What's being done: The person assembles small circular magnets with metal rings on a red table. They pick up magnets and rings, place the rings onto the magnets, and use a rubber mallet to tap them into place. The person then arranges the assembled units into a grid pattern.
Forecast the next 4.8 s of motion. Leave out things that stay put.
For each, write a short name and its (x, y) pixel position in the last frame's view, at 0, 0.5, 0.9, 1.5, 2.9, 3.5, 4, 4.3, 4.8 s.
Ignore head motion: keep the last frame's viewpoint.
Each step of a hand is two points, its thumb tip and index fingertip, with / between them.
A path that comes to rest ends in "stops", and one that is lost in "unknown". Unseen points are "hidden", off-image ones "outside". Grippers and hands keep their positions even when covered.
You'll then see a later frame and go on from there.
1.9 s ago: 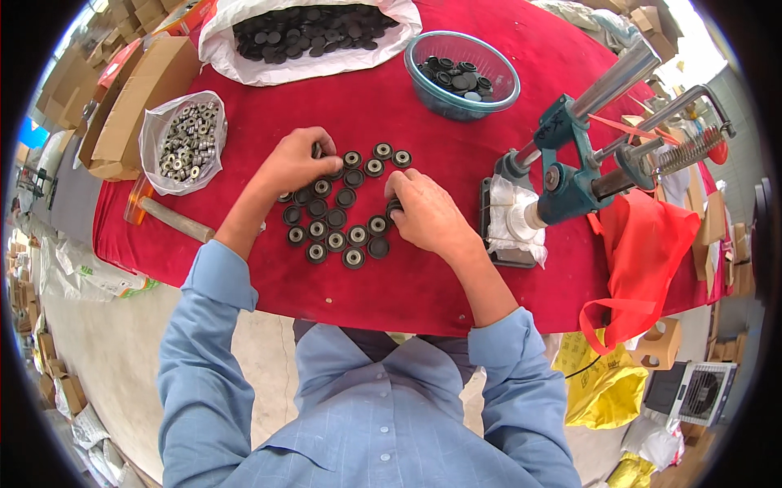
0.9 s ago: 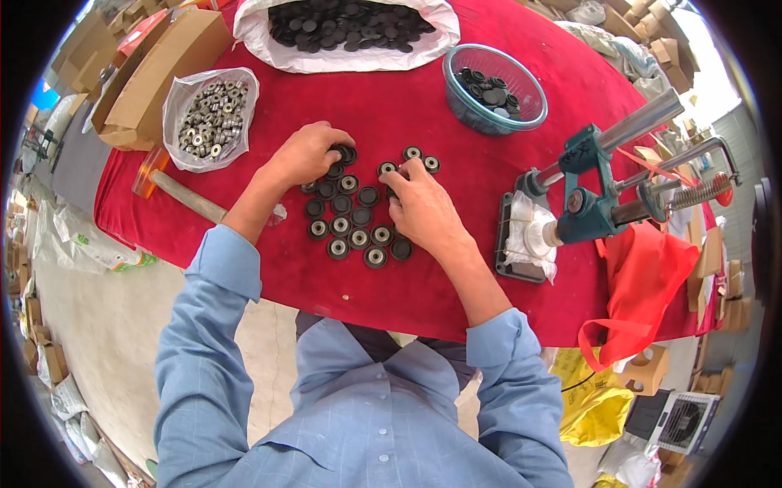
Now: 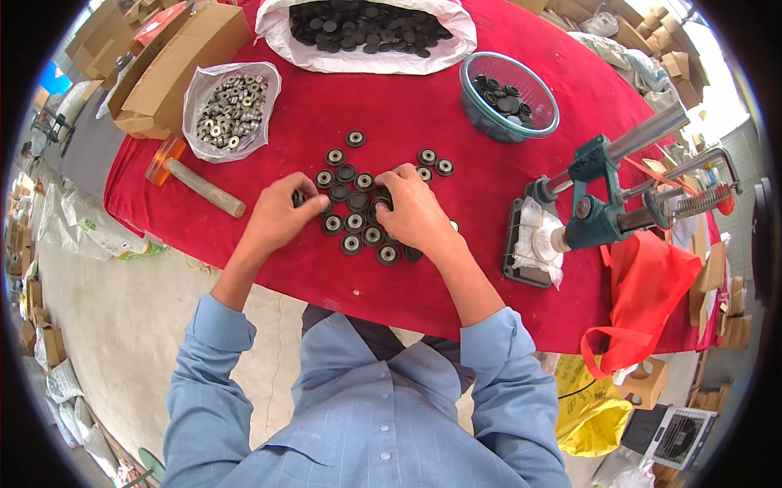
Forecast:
black round cap: hidden hidden hidden hidden (306, 225) (319, 246) (324, 239) (329, 234) (335, 236)
left hand: (324, 201)/(311, 194) (322, 210)/(307, 201) (304, 188)/(284, 172) (316, 187)/(313, 173) (311, 233)/(309, 219) (315, 254)/(313, 242) (320, 249)/(319, 235) (324, 247)/(327, 231) (332, 252)/(337, 238)
right hand: (384, 208)/(383, 182) (442, 195)/(445, 183) (487, 212)/(491, 195) (398, 215)/(402, 197) (429, 173)/(424, 160) (437, 200)/(427, 178) (433, 225)/(427, 193) (429, 225)/(427, 193) (455, 222)/(455, 191)

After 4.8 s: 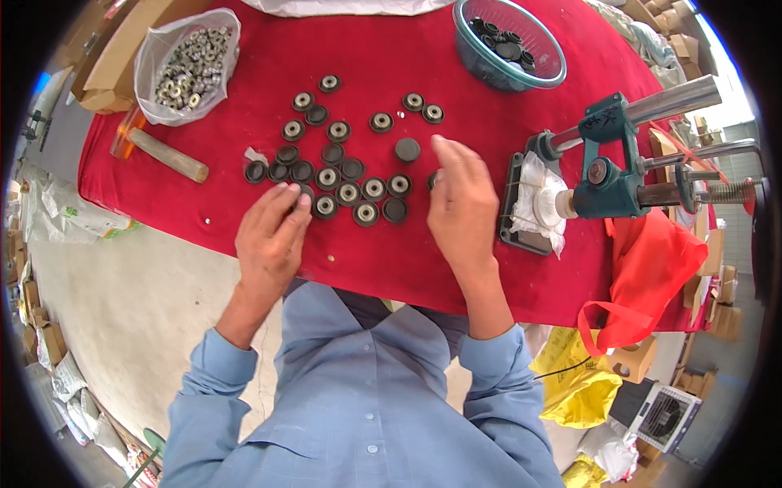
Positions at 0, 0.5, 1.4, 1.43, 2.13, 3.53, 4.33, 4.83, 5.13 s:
black round cap: (393, 210) (393, 210) hidden hidden (390, 213) (395, 186) stops
black round cap: (465, 167) (465, 167) (465, 167) (465, 167) (465, 167) (465, 167) (465, 176) (444, 178) (434, 180)
left hand: (302, 214)/(306, 197) (297, 214)/(302, 197) (298, 222)/(304, 200) (298, 222)/(305, 200) (282, 168)/(272, 151) (317, 221)/(321, 207) (313, 226)/(322, 202) (317, 235)/(327, 209) (318, 247)/(326, 210)
right hand: (442, 176)/(442, 140) (459, 205)/(473, 184) (372, 224)/(367, 210) (371, 226)/(367, 212) (396, 220)/(399, 202) (404, 211)/(397, 189) (462, 183)/(472, 164) (448, 183)/(450, 166) (439, 186)/(439, 174)

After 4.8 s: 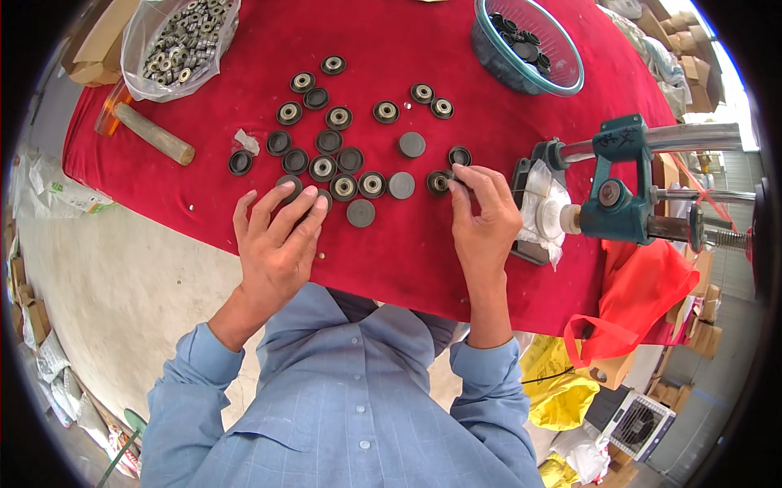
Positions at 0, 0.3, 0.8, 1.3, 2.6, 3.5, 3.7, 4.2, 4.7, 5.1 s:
black round cap: (450, 178) (439, 179) (437, 184) hidden hidden (445, 197) stops
black round cap: (459, 156) (459, 156) (459, 156) (459, 156) (459, 156) (459, 156) (459, 156) (453, 158) (459, 132) (442, 102)
black round cap: (295, 161) (295, 161) (295, 161) (295, 161) (317, 163) (321, 166) (321, 164) hidden hidden hidden
left hand: (309, 227)/(321, 200) (309, 239)/(320, 202) (309, 244)/(319, 205) (280, 197)/(276, 164) (312, 177)/(313, 160) (311, 182)/(320, 164) (313, 186)/(323, 162) (320, 196)/(331, 171) (318, 151)/(309, 132) (327, 149)/(311, 141)
right hand: (452, 183)/(457, 166) (443, 185)/(444, 173) (442, 222)/(437, 186) (407, 198)/(406, 172) (385, 200)/(375, 179) (362, 215)/(368, 199) (419, 189)/(417, 161) (449, 166)/(450, 142) (456, 137)/(463, 119) (451, 109)/(446, 94)

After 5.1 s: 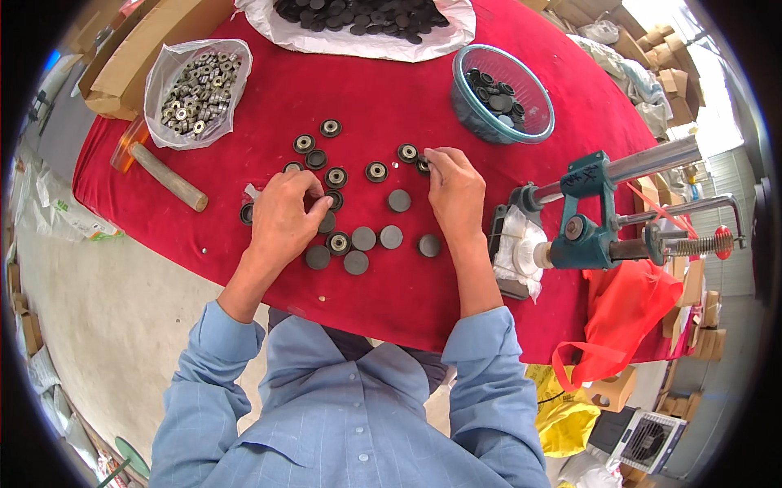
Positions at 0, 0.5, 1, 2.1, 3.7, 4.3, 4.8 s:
black round cap: hidden hidden (334, 172) (337, 175) (331, 188) stops
black round cap: (332, 200) (332, 200) hidden hidden (375, 166) (374, 174) (374, 174)
black round cap: (248, 213) (248, 213) (248, 213) (248, 213) (270, 172) (281, 169) (289, 166)
left hand: (326, 204)/(311, 197) (337, 210)/(322, 196) (329, 172)/(336, 154) (326, 193)/(338, 178) (266, 179)/(269, 163) (278, 178)/(282, 161) (286, 182)/(292, 164)
right hand: (434, 165)/(429, 152) (435, 189)/(426, 161) (430, 180)/(424, 159) (339, 243)/(345, 225) (385, 177)/(378, 166) (382, 190)/(380, 175) (379, 203)/(378, 176)

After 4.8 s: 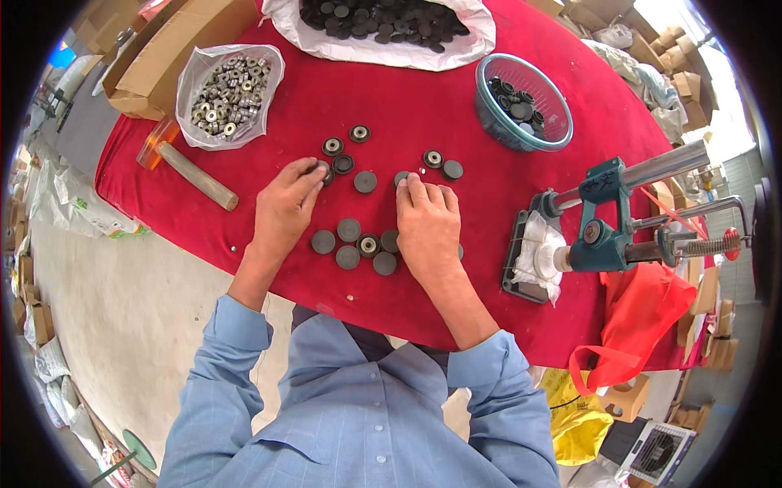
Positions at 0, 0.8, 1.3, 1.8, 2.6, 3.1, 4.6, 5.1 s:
black round cap: (343, 163) (354, 173) (363, 243) (364, 246) hidden hidden hidden hidden
left hand: (316, 185)/(322, 168) (324, 193)/(332, 173) (321, 194)/(331, 172) (317, 195)/(330, 171) (324, 195)/(336, 172) (323, 197)/(334, 175) (316, 148)/(315, 128) (330, 157)/(333, 140)
right hand: (406, 208)/(405, 182) (356, 176)/(359, 160) (379, 253)/(374, 245) (379, 270)/(371, 254) (508, 94)/(517, 94) (477, 78)/(488, 70) (440, 177)/(434, 153) (447, 164)/(447, 141)

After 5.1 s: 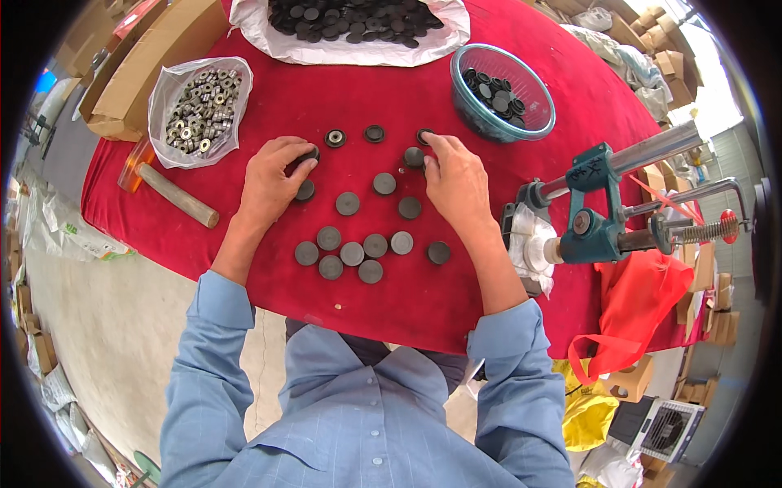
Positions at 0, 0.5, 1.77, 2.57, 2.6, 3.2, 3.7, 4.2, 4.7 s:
black wheel with metal ring: (370, 271) (370, 271) (370, 271) (370, 271) (370, 271) (370, 271) (392, 227) hidden hidden
black wheel with metal ring: (330, 267) (330, 267) (330, 267) (330, 267) (330, 267) (332, 269) (366, 223) hidden hidden
black wheel with metal ring: (352, 254) (352, 254) (352, 254) (352, 254) (352, 254) (352, 254) (374, 201) hidden hidden
black wheel with metal ring: (375, 245) (375, 245) (375, 245) (375, 245) (375, 245) (375, 245) (397, 203) hidden hidden
black round cap: (437, 253) (437, 253) (437, 253) (437, 253) (437, 253) (434, 252) (434, 222) stops
black round cap: (433, 169) (433, 169) (433, 169) (433, 169) (433, 170) (427, 195) (427, 195) hidden hidden
left hand: (309, 164)/(311, 146) (293, 177)/(317, 152) (296, 177)/(315, 153) (362, 173)/(359, 131) (371, 175)/(371, 134) (347, 279)/(322, 196) (362, 228)/(351, 161) (418, 234)/(426, 187) (411, 223)/(417, 174)
right hand: (429, 162)/(427, 138) (430, 138)/(434, 122) (366, 148)/(350, 123) (462, 129)/(458, 112) (449, 141)/(444, 125) (393, 285)/(451, 214) (426, 246)/(469, 194) (437, 244)/(467, 204) (439, 245)/(464, 206)

